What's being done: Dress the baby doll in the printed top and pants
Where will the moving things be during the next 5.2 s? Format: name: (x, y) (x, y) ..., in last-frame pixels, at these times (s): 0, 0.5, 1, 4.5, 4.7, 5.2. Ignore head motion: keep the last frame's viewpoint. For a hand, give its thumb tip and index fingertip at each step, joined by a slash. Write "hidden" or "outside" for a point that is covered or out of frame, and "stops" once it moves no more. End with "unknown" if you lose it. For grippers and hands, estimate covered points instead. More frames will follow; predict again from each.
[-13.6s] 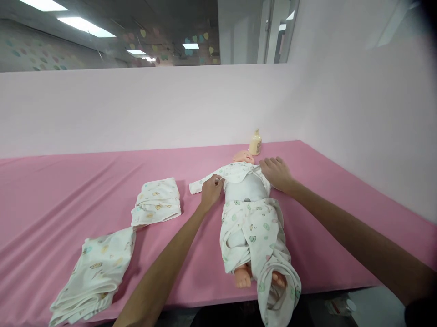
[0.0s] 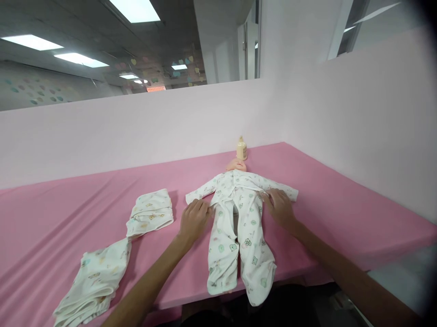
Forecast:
white printed baby top: (238, 182) (236, 179) (236, 189) stops
left hand: (207, 206)/(208, 211) (231, 194)/(228, 200) (217, 201)/(218, 207) (222, 187)/(218, 187) stops
right hand: (264, 194)/(266, 199) (256, 189)/(257, 195) (259, 203)/(260, 209) (250, 179)/(255, 188) (241, 170)/(247, 176) (233, 174)/(231, 172)

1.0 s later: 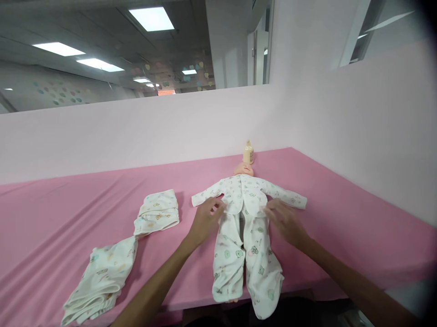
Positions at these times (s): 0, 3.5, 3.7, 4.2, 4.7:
left hand: (224, 204)/(225, 210) (229, 190)/(225, 189) (228, 190)/(225, 190) (226, 187)/(224, 188) (224, 184)/(222, 188)
right hand: (267, 208)/(267, 214) (257, 183)/(262, 193) (248, 174)/(254, 180) (239, 178)/(238, 175) (242, 174)/(244, 174)

